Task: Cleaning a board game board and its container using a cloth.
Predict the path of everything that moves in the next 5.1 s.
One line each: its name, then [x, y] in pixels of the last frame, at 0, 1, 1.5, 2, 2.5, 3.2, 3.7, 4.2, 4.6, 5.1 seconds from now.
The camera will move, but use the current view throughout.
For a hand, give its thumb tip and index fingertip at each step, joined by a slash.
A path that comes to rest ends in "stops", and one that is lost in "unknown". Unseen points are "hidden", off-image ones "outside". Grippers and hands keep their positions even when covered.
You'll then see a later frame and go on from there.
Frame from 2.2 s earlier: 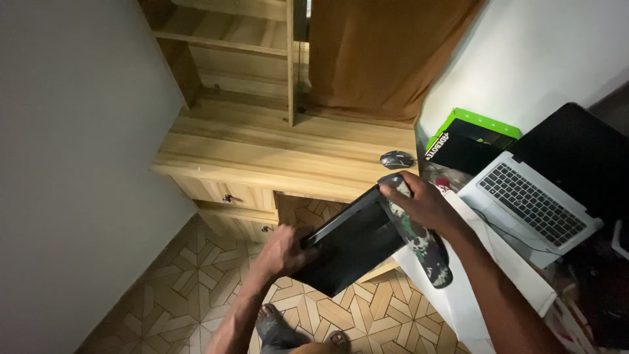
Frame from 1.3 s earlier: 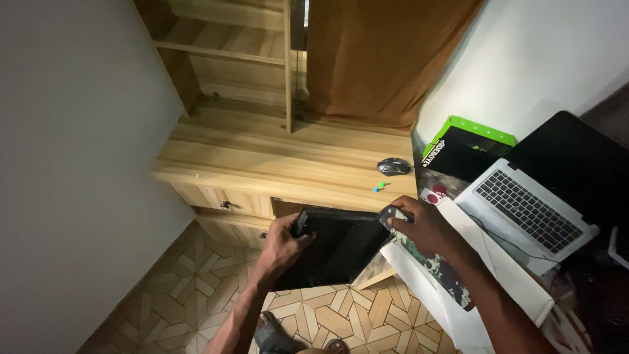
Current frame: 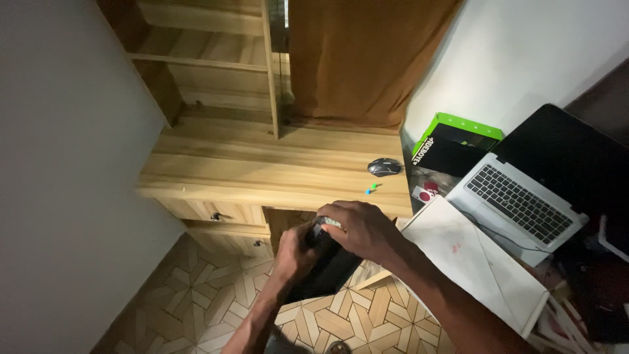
black plastic game board tray: [324, 264] [320, 242] [320, 246] [316, 255] [315, 254] [317, 248] [318, 260] [324, 262] [320, 260] [325, 260]
camouflage cloth: [332, 226] [402, 248] [410, 252] [364, 255] [370, 261] [414, 259] [403, 258] [421, 256] [410, 252] [370, 279]
left hand: [317, 245]/[322, 233] [305, 225]/[305, 217] [299, 229]/[298, 220] [304, 236]/[303, 229] [300, 236]/[299, 230] [289, 237]/[288, 220] [311, 258]/[310, 240] [318, 260]/[306, 243] [318, 259]/[302, 249] [318, 248]/[316, 246]
right hand: [325, 230]/[321, 215] [362, 209]/[366, 197] [369, 213]/[372, 196] [316, 216]/[318, 204] [323, 222]/[326, 210] [368, 226]/[367, 208] [353, 241]/[355, 216] [372, 214]/[380, 196] [363, 211]/[369, 197] [326, 249]/[327, 234]

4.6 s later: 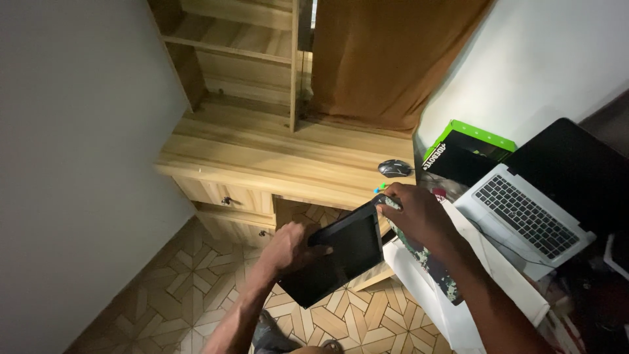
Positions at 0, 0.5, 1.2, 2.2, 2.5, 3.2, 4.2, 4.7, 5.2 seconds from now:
black plastic game board tray: [331, 254] [335, 256] [338, 248] [343, 240] [345, 243] [341, 236] [331, 232] [322, 218] [319, 217]
camouflage cloth: [422, 253] [380, 275] [409, 254] [381, 252] [412, 224] [391, 233] [354, 201] [375, 219] [292, 220]
left hand: [330, 252]/[315, 242] [329, 243]/[328, 241] [334, 246]/[319, 238] [336, 229]/[325, 226] [326, 231]/[317, 229] [303, 234]/[304, 227] [303, 196]/[298, 216] [285, 210]/[290, 198] [284, 217]/[289, 201]
right hand: [378, 209]/[384, 196] [339, 243]/[341, 229] [381, 200]/[388, 189] [348, 203]/[354, 190] [394, 174]/[399, 176] [373, 189]/[374, 194] [343, 213]/[352, 179] [368, 202]/[378, 184] [286, 222]/[282, 194]

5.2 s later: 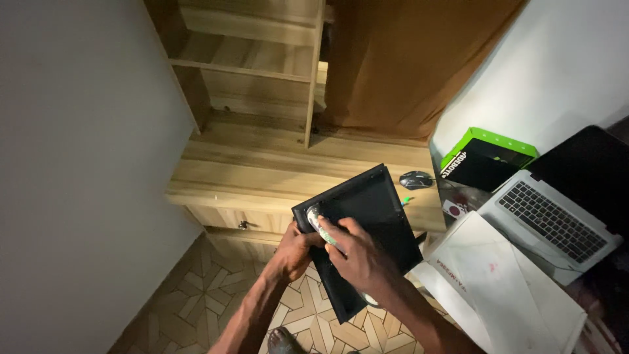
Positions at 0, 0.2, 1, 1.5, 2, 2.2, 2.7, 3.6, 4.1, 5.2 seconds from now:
black plastic game board tray: [360, 239] [354, 240] [360, 250] [358, 255] [359, 253] [349, 248] [338, 249] [354, 230] [359, 251] [360, 215]
camouflage cloth: [336, 246] [357, 237] [408, 214] [333, 231] [334, 222] [336, 229] [386, 234] [383, 237] [374, 244] [403, 205]
left hand: [323, 240]/[327, 223] [315, 242]/[315, 224] [317, 246]/[318, 223] [323, 251]/[328, 230] [312, 215]/[324, 222] [304, 206]/[320, 220] [304, 201]/[300, 225] [305, 220]/[317, 214] [352, 231]/[357, 228] [322, 243]/[322, 232]
right hand: [329, 248]/[323, 218] [350, 221]/[342, 192] [407, 203]/[405, 179] [340, 245]/[328, 230] [340, 233]/[329, 214] [348, 245]/[331, 232] [384, 226]/[388, 231] [364, 218]/[376, 207] [371, 230]/[372, 214] [388, 200]/[396, 184]

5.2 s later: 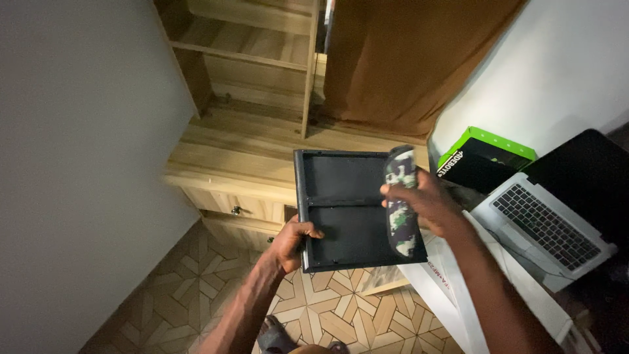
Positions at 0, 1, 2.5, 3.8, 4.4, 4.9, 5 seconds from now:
black plastic game board tray: [358, 208] [365, 219] [373, 219] [377, 223] [376, 239] [373, 238] [368, 240]
camouflage cloth: [401, 202] [430, 238] [378, 238] [376, 232] [355, 262] [366, 272] [377, 275]
left hand: [318, 232]/[319, 222] [338, 245]/[335, 241] [333, 218]/[350, 224] [313, 206]/[333, 222] [325, 217]/[333, 239] [320, 219]/[332, 241] [320, 224]/[320, 246]
right hand: [386, 195]/[396, 180] [416, 236]/[428, 202] [377, 241]/[372, 231] [353, 224]/[340, 215] [340, 255]/[353, 249] [350, 272]/[350, 262] [349, 280]/[353, 268]

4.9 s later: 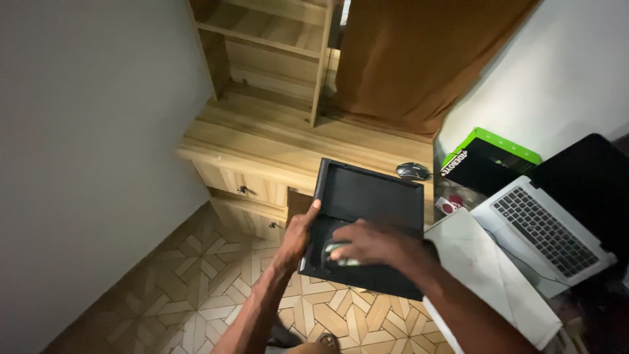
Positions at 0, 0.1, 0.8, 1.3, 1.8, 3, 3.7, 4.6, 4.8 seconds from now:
black plastic game board tray: [365, 226] [360, 227] [351, 210] [350, 208] [365, 224] [342, 222] [320, 211] [346, 216] [349, 216]
camouflage cloth: [354, 256] [364, 260] [355, 237] [397, 208] [361, 217] [407, 213] [410, 211] [318, 218] [346, 208]
left hand: [314, 203]/[325, 227] [314, 208]/[313, 230] [313, 212]/[308, 231] [306, 205]/[317, 215] [325, 209]/[326, 222] [286, 177]/[307, 183] [268, 161]/[292, 168] [291, 166]/[317, 179] [295, 161]/[321, 171]
right hand: [338, 253]/[340, 245] [336, 262]/[342, 252] [331, 226]/[340, 221] [378, 195]/[394, 178] [365, 228]/[358, 207] [359, 212]/[356, 206] [367, 195]/[366, 197] [299, 177]/[311, 178] [330, 167]/[341, 172]

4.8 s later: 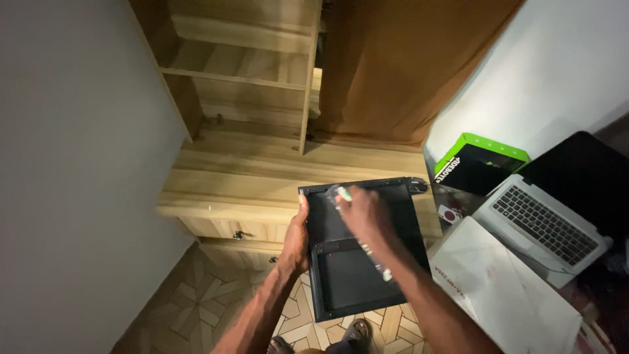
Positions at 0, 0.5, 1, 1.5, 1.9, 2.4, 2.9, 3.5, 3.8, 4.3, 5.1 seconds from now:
black plastic game board tray: [367, 247] [378, 241] [380, 238] [396, 253] [396, 243] [391, 246] [378, 234] [374, 237] [373, 243] [347, 222] [339, 235]
camouflage cloth: [362, 238] [363, 237] [430, 221] [425, 212] [391, 259] [412, 244] [401, 265] [355, 219] [372, 193] [354, 231] [353, 184]
left hand: [301, 198]/[327, 202] [314, 198]/[338, 203] [318, 196]/[338, 197] [367, 244]/[371, 235] [365, 243]/[372, 230] [358, 237]/[359, 221] [345, 211]/[348, 215] [330, 198]/[344, 209] [330, 198]/[340, 215] [295, 188]/[295, 213] [295, 198]/[290, 222]
right hand: [338, 198]/[349, 200] [336, 208]/[348, 210] [413, 187]/[432, 174] [400, 198]/[400, 177] [370, 206]/[383, 191] [397, 202]/[405, 187] [363, 241]/[364, 229] [355, 235]/[360, 193] [369, 202]/[375, 186] [354, 238]/[343, 220] [354, 197]/[346, 175]

